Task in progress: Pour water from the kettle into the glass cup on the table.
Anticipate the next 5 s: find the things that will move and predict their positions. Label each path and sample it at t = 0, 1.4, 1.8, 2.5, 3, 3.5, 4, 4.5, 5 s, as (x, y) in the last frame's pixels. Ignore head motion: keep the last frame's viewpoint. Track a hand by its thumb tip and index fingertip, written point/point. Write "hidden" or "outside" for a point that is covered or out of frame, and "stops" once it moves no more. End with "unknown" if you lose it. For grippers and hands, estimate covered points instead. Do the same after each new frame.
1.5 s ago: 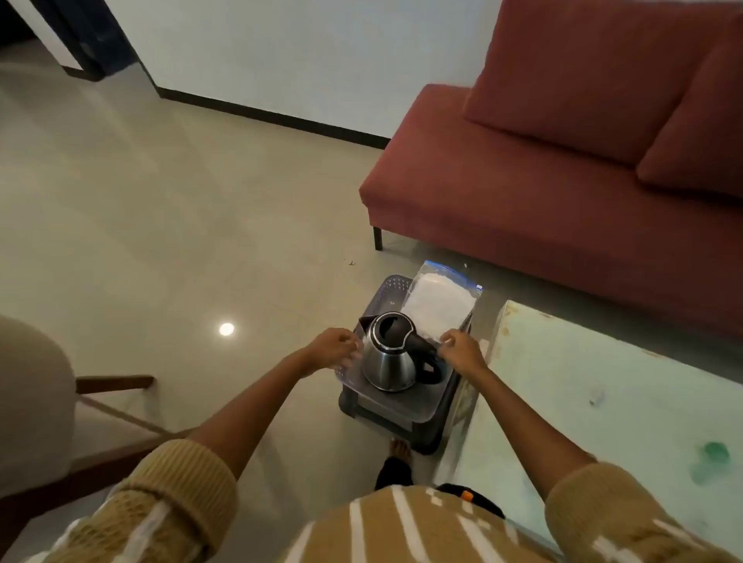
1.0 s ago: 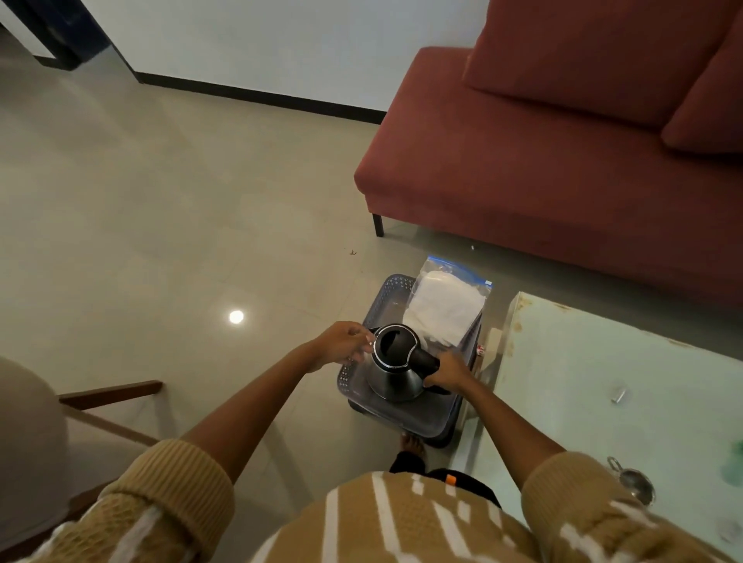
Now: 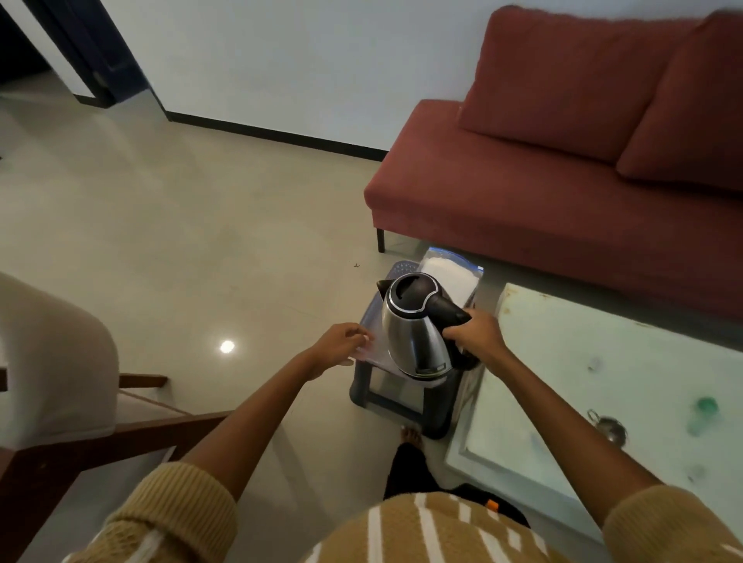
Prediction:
steel electric kettle with black handle: (418, 326) (737, 496) (707, 482) (681, 469) (671, 473) stops
left hand: (366, 337)/(373, 340) (557, 461)/(558, 459) (568, 453)/(533, 410) (572, 448)/(542, 404) stops
right hand: (446, 335)/(448, 326) (734, 520)/outside (704, 500)/(714, 499) (667, 476)/(691, 485) (657, 472)/(680, 481) (648, 468)/(667, 472) (647, 469)/(664, 472) (649, 468)/(664, 468) (648, 466)/(661, 464)

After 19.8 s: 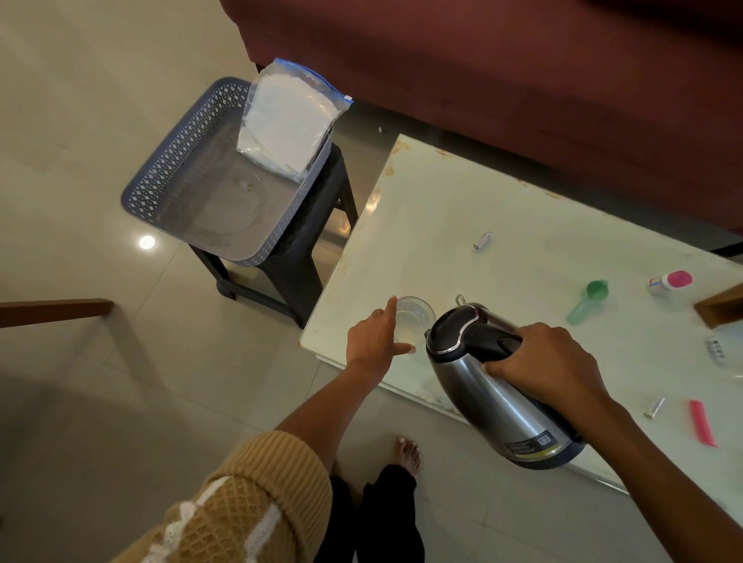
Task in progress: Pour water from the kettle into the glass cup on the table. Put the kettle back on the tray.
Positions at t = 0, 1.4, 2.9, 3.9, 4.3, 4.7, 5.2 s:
steel electric kettle with black handle: (496, 385) (495, 385) (495, 386) (512, 370) (418, 336) (240, 198) (179, 144)
left hand: (413, 340)/(392, 290) (413, 339)/(392, 288) (413, 341)/(392, 290) (428, 287)/(428, 298) (294, 260)/(292, 263) (105, 110)/(91, 101) (66, 75)/(57, 60)
right hand: (487, 355)/(506, 343) (486, 355)/(506, 341) (486, 356)/(507, 347) (603, 429)/(650, 416) (485, 387)/(522, 353) (228, 176)/(244, 147) (198, 138)/(209, 122)

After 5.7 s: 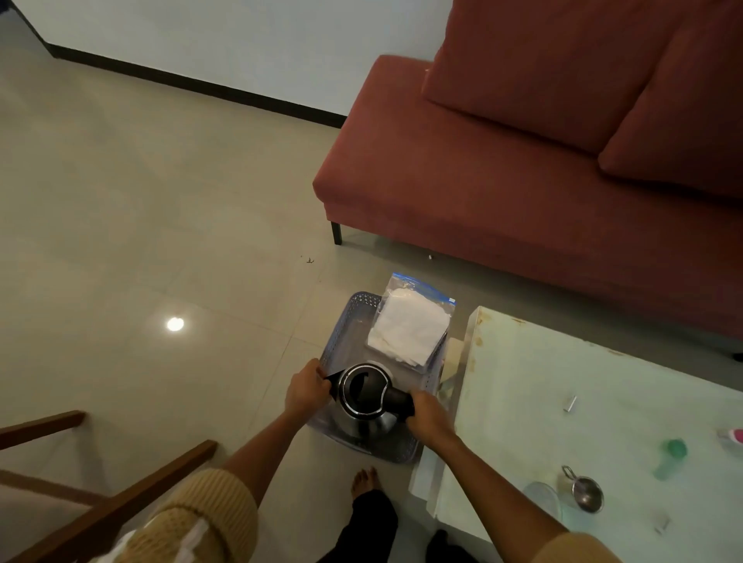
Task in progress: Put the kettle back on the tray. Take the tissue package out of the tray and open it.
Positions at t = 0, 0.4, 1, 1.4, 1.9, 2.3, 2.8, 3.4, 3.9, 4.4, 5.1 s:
clear zip bag of white tissues: (411, 322) (411, 322) (411, 322) (411, 322) (411, 322) (411, 322) (411, 322) (411, 322) (411, 322) (407, 319) (516, 351)
left hand: (320, 387)/(325, 382) (337, 373)/(328, 374) (445, 374)/(451, 378) (562, 469)/(571, 473) (592, 545)/(590, 542) (586, 538)/(581, 535) (632, 558)/(624, 538) (567, 529)/(555, 477) (470, 376)/(448, 350) (395, 308)/(369, 288) (509, 342)/(516, 343)
right hand: (411, 416)/(405, 400) (421, 413)/(413, 400) (521, 474)/(511, 465) outside/(645, 561) outside outside outside outside (577, 483)/(579, 481) (515, 416)/(509, 417) (600, 404)/(600, 390)

